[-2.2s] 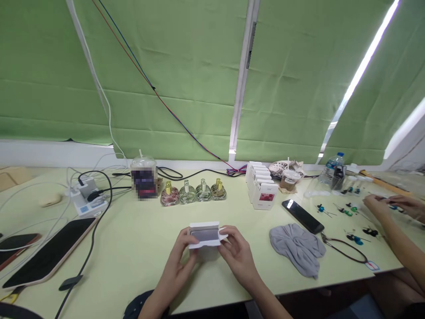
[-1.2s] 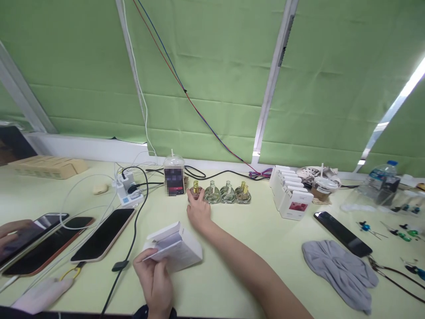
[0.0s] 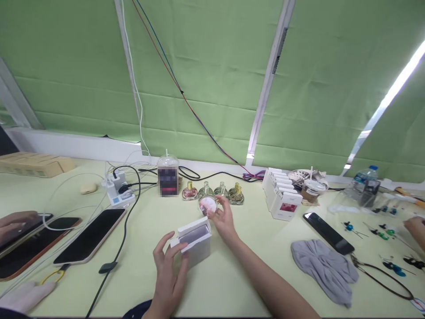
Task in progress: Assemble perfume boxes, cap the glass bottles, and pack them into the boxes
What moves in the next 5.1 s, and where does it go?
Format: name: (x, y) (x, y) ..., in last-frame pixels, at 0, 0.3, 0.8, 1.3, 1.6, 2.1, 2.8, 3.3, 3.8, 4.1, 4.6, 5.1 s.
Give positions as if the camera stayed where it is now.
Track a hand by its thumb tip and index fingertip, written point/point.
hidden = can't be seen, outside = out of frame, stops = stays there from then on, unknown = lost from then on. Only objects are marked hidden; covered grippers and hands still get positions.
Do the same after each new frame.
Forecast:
white perfume box with pink picture: (194, 243) (198, 244) (202, 250) (213, 247) (222, 248) (220, 248) (221, 248) (219, 247) (220, 243) (220, 245) (223, 245) (224, 247)
pink glass perfume bottle with gold cap: (209, 205) (218, 216) (203, 235) (219, 238) (229, 238) (231, 241) (231, 241) (227, 241) hidden hidden hidden hidden
left hand: (183, 254)/(184, 246) (185, 256)/(191, 247) (188, 260)/(191, 251) (204, 251)/(205, 235) (215, 250)/(205, 232) (223, 253)/(203, 226) (223, 252)/(203, 224) (223, 252)/(203, 224) (216, 255)/(205, 233) (216, 255)/(203, 237) (218, 255)/(215, 243) (209, 248)/(216, 244)
right hand: (208, 212)/(215, 198) (220, 223)/(226, 205) (214, 238)/(198, 241) (224, 243)/(216, 231) (233, 243)/(228, 229) (230, 249)/(226, 229) (226, 250)/(221, 234) (224, 249)/(219, 242) (228, 235)/(225, 234) (229, 241)/(222, 241) (233, 242)/(231, 232) (242, 236)/(240, 224)

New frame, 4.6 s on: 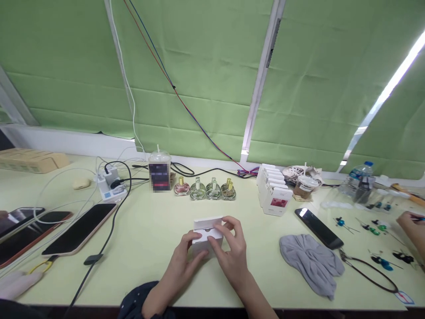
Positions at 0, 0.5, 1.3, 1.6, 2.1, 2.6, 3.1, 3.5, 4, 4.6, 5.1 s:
white perfume box with pink picture: (207, 239) (207, 242) (206, 242) (206, 242) (207, 242) (207, 242) (208, 241) (209, 241) (208, 250) (195, 251) (143, 222)
left hand: (202, 249)/(201, 238) (193, 242)/(201, 239) (194, 241)/(195, 242) (194, 241)/(195, 244) (193, 243)/(191, 241) (194, 243)/(196, 240) (194, 241)/(196, 238) (195, 244)/(197, 244) (198, 251)/(193, 247) (199, 276)/(208, 256) (143, 233)/(149, 223)
right hand: (216, 236)/(214, 226) (225, 231)/(224, 219) (219, 233)/(219, 232) (219, 236)/(219, 235) (219, 237)/(219, 236) (220, 237)/(219, 236) (220, 237)/(221, 237) (221, 237)/(221, 239) (219, 251)/(221, 240) (211, 280)/(201, 270) (210, 284)/(203, 272)

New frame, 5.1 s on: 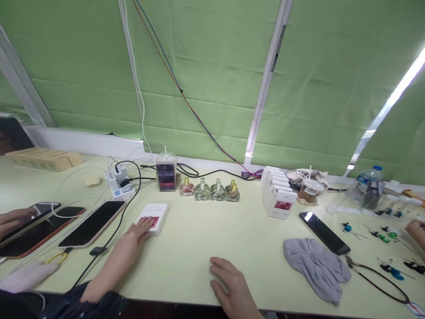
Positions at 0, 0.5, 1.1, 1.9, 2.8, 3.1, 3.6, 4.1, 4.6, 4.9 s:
white perfume box with pink picture: (151, 219) (142, 209) stops
white perfume box with pink picture: (282, 205) (282, 205) (284, 202) (257, 215) (206, 246) (202, 244) (197, 241) (185, 243) (182, 244) (181, 244)
left hand: (150, 230)/(156, 220) (144, 218)/(144, 209) (156, 242)/(170, 221) (192, 251)/(199, 233) (198, 244)/(199, 252) (197, 246)/(198, 228) (193, 246)/(187, 233) (187, 256)/(179, 235) (184, 253)/(177, 236) (183, 254)/(175, 237)
right hand: (214, 282)/(207, 270) (217, 284)/(210, 270) (274, 199)/(295, 193) (256, 223)/(259, 215) (215, 254)/(211, 244) (210, 255)/(209, 239) (214, 260)/(213, 232) (205, 263)/(205, 236) (204, 198)/(200, 198) (192, 186)/(186, 176)

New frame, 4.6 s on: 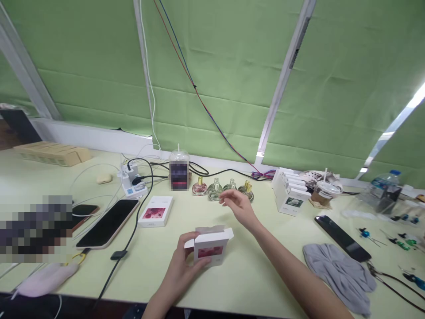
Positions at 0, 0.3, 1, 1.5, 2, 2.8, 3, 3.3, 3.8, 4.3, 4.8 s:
white perfume box with pink picture: (211, 247) (210, 247) (210, 249) (210, 249) (206, 248) (214, 253) (220, 253) stops
pink glass perfume bottle with gold cap: (200, 188) (200, 188) (195, 189) (206, 187) (220, 235) (222, 242) (226, 244) (226, 244) (223, 243) stops
left hand: (207, 255)/(197, 237) (207, 256)/(196, 238) (206, 256)/(196, 238) (206, 257)/(196, 238) (207, 254)/(196, 237) (211, 256)/(203, 238) (214, 257)/(206, 235) (219, 254)/(202, 227) (220, 255)/(202, 226) (223, 254)/(201, 223) (219, 254)/(210, 226)
right hand: (225, 199)/(221, 198) (208, 185)/(202, 175) (194, 189)/(192, 179) (208, 193)/(205, 180) (229, 253)/(225, 245) (232, 250)/(230, 233) (233, 252)/(229, 233) (232, 254)/(226, 235) (232, 251)/(224, 240) (231, 251)/(221, 241) (237, 251)/(233, 244)

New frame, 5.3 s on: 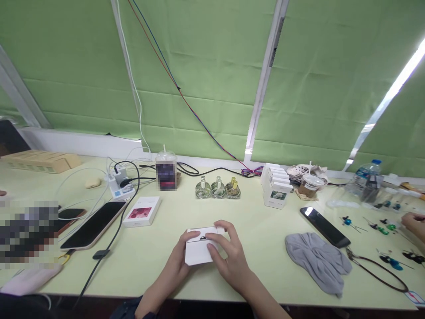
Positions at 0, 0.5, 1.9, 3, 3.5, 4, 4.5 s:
left hand: (197, 252)/(197, 235) (199, 249)/(198, 236) (196, 236)/(195, 231) (196, 233)/(196, 229) (199, 231)/(198, 231) (200, 227)/(198, 233) (195, 236)/(198, 230)
right hand: (213, 245)/(206, 237) (208, 255)/(210, 231) (214, 230)/(212, 228) (213, 227)/(212, 228) (213, 226)/(211, 228) (207, 229)/(214, 228) (211, 226)/(214, 229)

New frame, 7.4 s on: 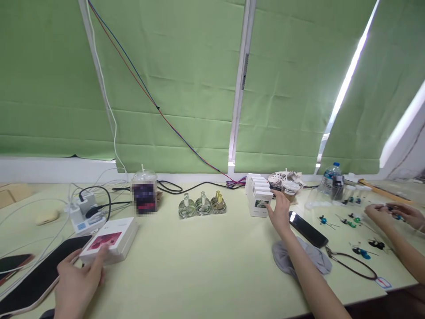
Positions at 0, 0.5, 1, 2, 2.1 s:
white perfume box with green picture: (262, 205) (262, 206) (261, 216) (230, 250) (229, 251)
right hand: (269, 203)/(270, 192) (268, 203)/(264, 198) (266, 223)/(260, 221) (236, 250)/(226, 248) (234, 252)/(227, 241)

